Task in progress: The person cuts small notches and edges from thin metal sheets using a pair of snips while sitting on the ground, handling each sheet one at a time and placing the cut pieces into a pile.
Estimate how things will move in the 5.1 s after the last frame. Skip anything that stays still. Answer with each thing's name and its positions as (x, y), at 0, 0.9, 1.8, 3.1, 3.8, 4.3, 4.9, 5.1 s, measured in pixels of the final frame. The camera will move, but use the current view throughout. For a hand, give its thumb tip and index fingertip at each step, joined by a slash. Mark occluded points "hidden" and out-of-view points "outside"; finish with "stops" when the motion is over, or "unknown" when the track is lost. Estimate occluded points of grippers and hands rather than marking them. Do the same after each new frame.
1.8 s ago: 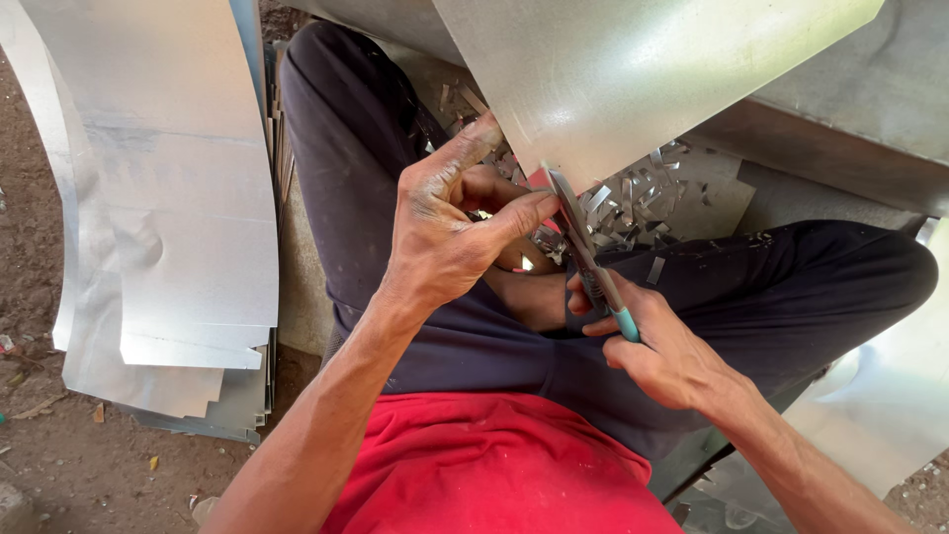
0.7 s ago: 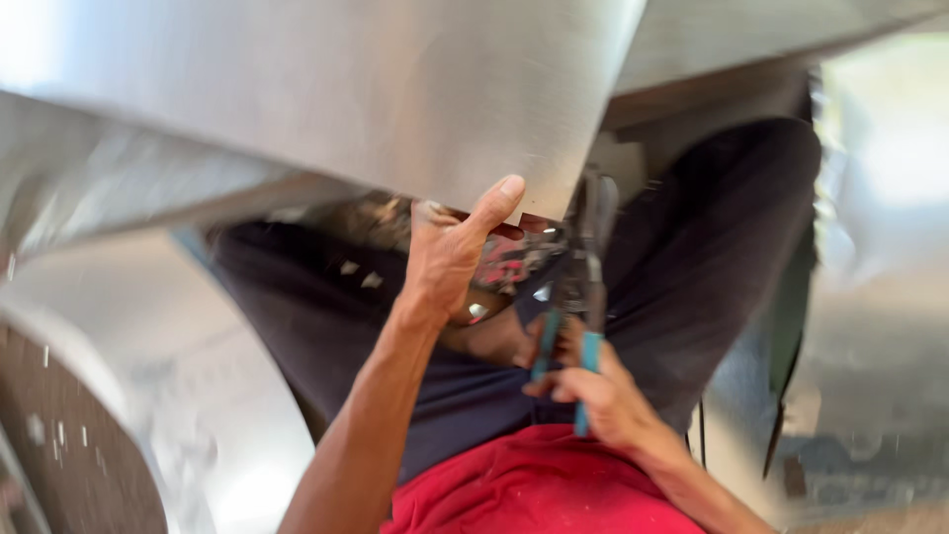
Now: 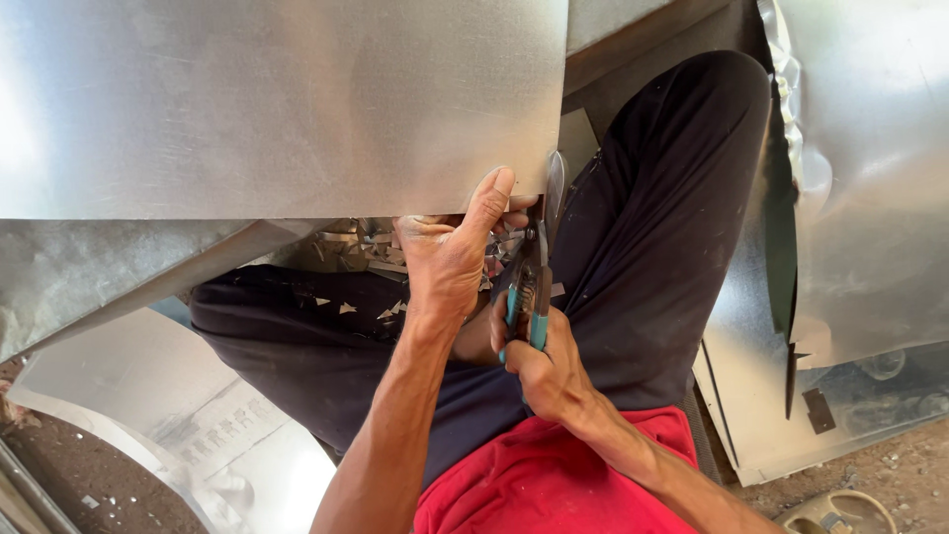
teal-handled tin snips: (537, 267) (581, 296) (391, 408) (482, 343) (395, 302) (518, 318) (497, 327) (485, 333)
thin metal sheet with scuff marks: (297, 96) (325, 99) (238, 430) (204, 419) stops
thin metal sheet with a dent: hidden outside outside (141, 218) (80, 286) (36, 273) (318, 191) (331, 207)
left hand: (507, 179)/(512, 174) (295, 209)/(316, 227) (314, 475)/(287, 478) (231, 386)/(234, 376) (206, 407)/(200, 405) (154, 358)/(205, 362) (337, 295)/(352, 287) (344, 293)/(363, 289)
right hand: (515, 347)/(496, 321) (583, 381)/(566, 371) (449, 450)/(444, 450) (536, 403)/(509, 378) (443, 325)/(461, 321) (584, 394)/(584, 379) (529, 418)/(505, 398) (509, 425)/(483, 399)

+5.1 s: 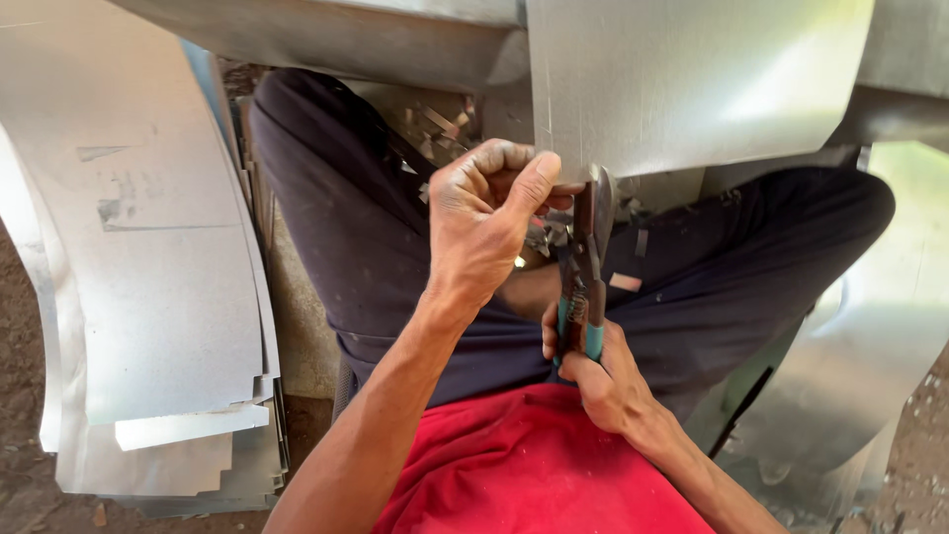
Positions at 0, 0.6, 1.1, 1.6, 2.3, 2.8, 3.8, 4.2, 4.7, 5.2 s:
teal-handled tin snips: (586, 271) (587, 284) (662, 291) (654, 257) (604, 276) (561, 239) (606, 275) (676, 302) (674, 264) (678, 262)
thin metal sheet with a dent: (690, 67) (732, 90) (608, 12) (623, 26) (577, 32) (519, 29) (583, 8) outside outside outside
left hand: (549, 162)/(555, 169) outside/(568, 94) (690, 152)/(676, 151) (700, 157)/(687, 145) (514, 187)/(475, 98) (489, 197)/(442, 106) (491, 180)/(484, 144) (629, 144)/(610, 121) (752, 175)/(732, 174) (768, 171)/(751, 165)
right hand: (573, 361)/(548, 330) (580, 369)/(563, 353) (620, 361)/(599, 322) (619, 336)/(606, 322) (633, 368)/(590, 321) (603, 329)/(550, 272) (631, 351)/(626, 349) (643, 381)/(618, 343) (622, 330)/(606, 296) (621, 323)/(606, 305)

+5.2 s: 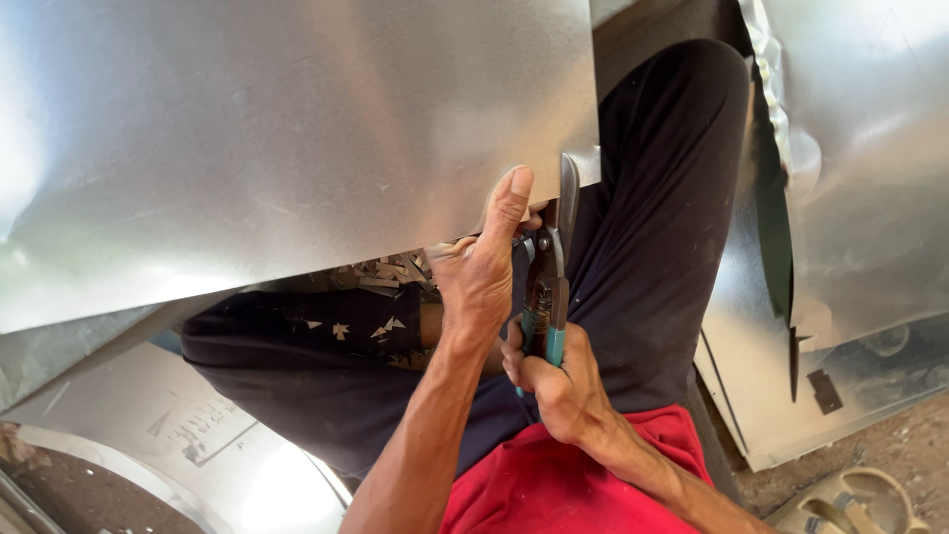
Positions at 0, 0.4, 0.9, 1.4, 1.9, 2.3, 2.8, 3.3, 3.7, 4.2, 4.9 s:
teal-handled tin snips: (553, 267) (522, 337) (508, 320) (581, 353) (598, 294) (604, 279) (565, 289) (585, 251) (607, 236) (439, 307) (419, 302)
thin metal sheet with a dent: (304, 133) (225, 211) (241, 220) (219, 232) (312, 194) (284, 211) (264, 244) (137, 196) (13, 16) (125, 133) (140, 190)
left hand: (521, 179)/(521, 169) (444, 266)/(433, 260) (453, 265)/(443, 267) (421, 294)/(403, 280) (467, 296)/(453, 290) (445, 314)/(431, 290) (434, 332)/(421, 302) (153, 296)/(223, 298) (250, 306)/(307, 265) (294, 322)/(300, 315) (271, 333)/(276, 322)
right hand: (526, 362)/(510, 348) (531, 431)/(497, 390) (515, 407)/(501, 399) (618, 439)/(586, 409) (680, 349)/(657, 327) (692, 334)/(661, 308) (635, 333)/(622, 312) (601, 264)/(597, 258) (603, 274)/(592, 270) (491, 384)/(469, 357) (468, 370)/(458, 357)

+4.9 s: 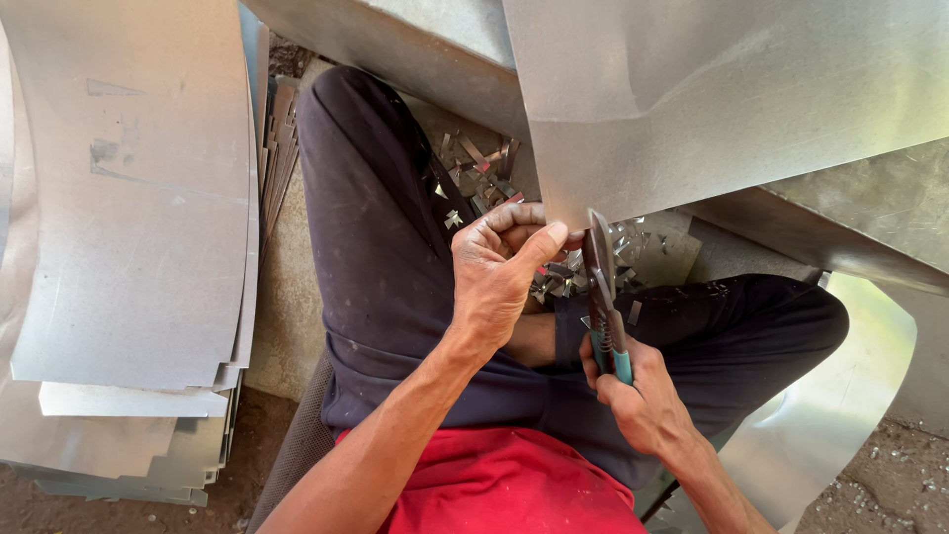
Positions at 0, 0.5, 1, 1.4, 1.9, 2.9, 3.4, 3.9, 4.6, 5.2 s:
teal-handled tin snips: (603, 301) (625, 344) (629, 340) (629, 337) (633, 364) (650, 367) (602, 379) (560, 284) (675, 361) (604, 349)
thin metal sheet with a dent: (727, 82) (643, 114) (623, 151) (624, 156) (581, 131) (678, 167) (596, 127) (542, 49) (641, 87) (752, 130)
left hand: (558, 231)/(557, 224) (570, 186)/(555, 252) (649, 258)/(650, 263) (649, 258)/(646, 255) (654, 267)/(636, 251) (688, 298)/(693, 299) (561, 213)/(558, 223) (484, 239)/(452, 168) (583, 273)/(580, 246) (526, 220)/(534, 208)
right hand: (605, 383)/(591, 364) (620, 418)/(598, 384) (594, 412)/(578, 356) (597, 394)/(590, 384) (614, 430)/(604, 427) (602, 430)/(590, 402) (603, 462)/(579, 412) (590, 363)/(560, 320) (681, 450)/(665, 415) (615, 438)/(589, 401)

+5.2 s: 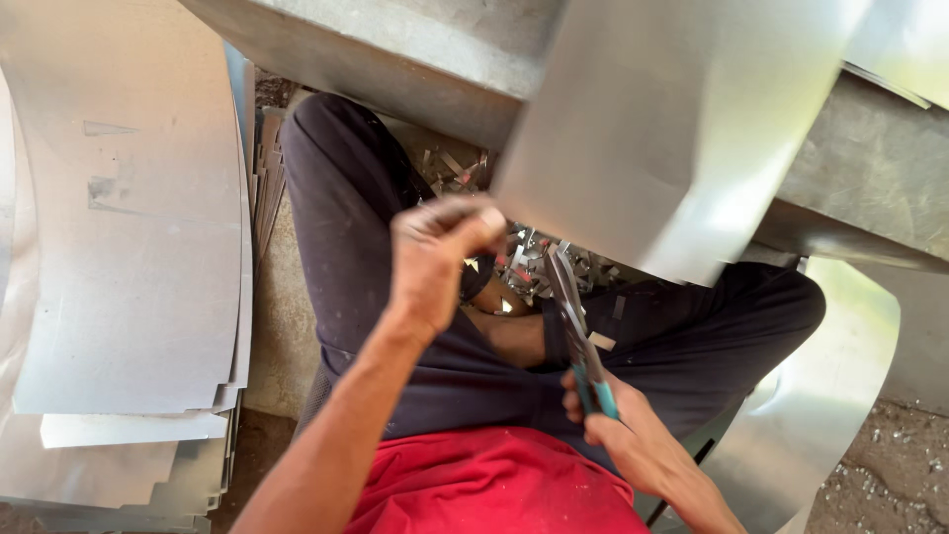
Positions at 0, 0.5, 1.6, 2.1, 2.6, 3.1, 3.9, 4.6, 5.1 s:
teal-handled tin snips: (577, 335) (541, 305) (530, 320) (478, 313) (496, 310) (531, 323) (541, 303) (557, 325) (608, 361)
thin metal sheet with a dent: (690, 111) (700, 135) (306, 62) (98, 264) stops
thin plain metal sheet: (904, 44) (904, 44) (904, 44) (904, 44) (904, 44) outside (630, 74) (518, 116) (512, 172)
left hand: (488, 211)/(495, 199) (513, 234)/(492, 225) (332, 218)/(331, 271) outside (135, 195)/(124, 193) outside (468, 235)/(471, 210) (436, 190)/(437, 255) (604, 272)/(602, 263)
right hand: (592, 421)/(566, 387) (548, 383)/(533, 357) (543, 384)/(521, 379) (508, 385)/(487, 382) (515, 380)/(493, 374) (543, 399)/(521, 387) (547, 387)/(530, 359) (572, 400)/(561, 385) (574, 438)/(556, 375)

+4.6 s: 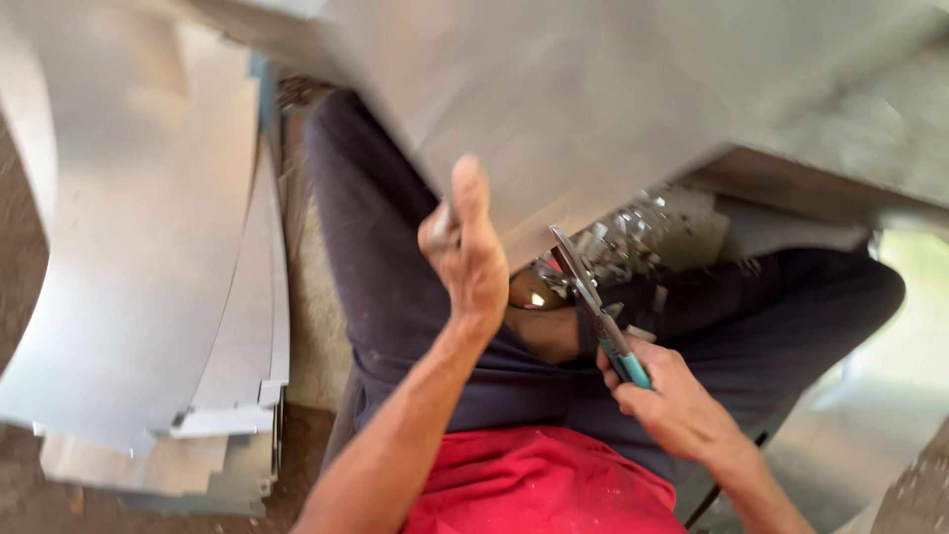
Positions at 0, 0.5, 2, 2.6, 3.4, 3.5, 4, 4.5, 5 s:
teal-handled tin snips: (599, 311) (655, 350) (632, 338) (587, 300) (574, 309) (580, 301) (523, 273) (547, 270) (597, 306)
thin plain metal sheet: (564, 89) (599, 152) (612, 86) (569, 64) (530, 72) (536, 70) (503, 85) (526, 96) (640, 123)
left hand: (478, 169)/(477, 238) (653, 256)/(650, 247) (553, 205)/(534, 183) (512, 215)/(514, 186) (490, 227)/(448, 165) (486, 227)/(470, 176) (433, 206)/(419, 159) (445, 210)/(434, 164) (564, 234)/(551, 197)
right hand: (615, 390)/(603, 374) (618, 429)/(598, 363) (624, 410)/(616, 405) (596, 380)/(570, 335) (587, 386)/(561, 342) (589, 385)/(565, 340) (532, 354)/(514, 320) (568, 341)/(561, 334) (579, 395)/(566, 352)

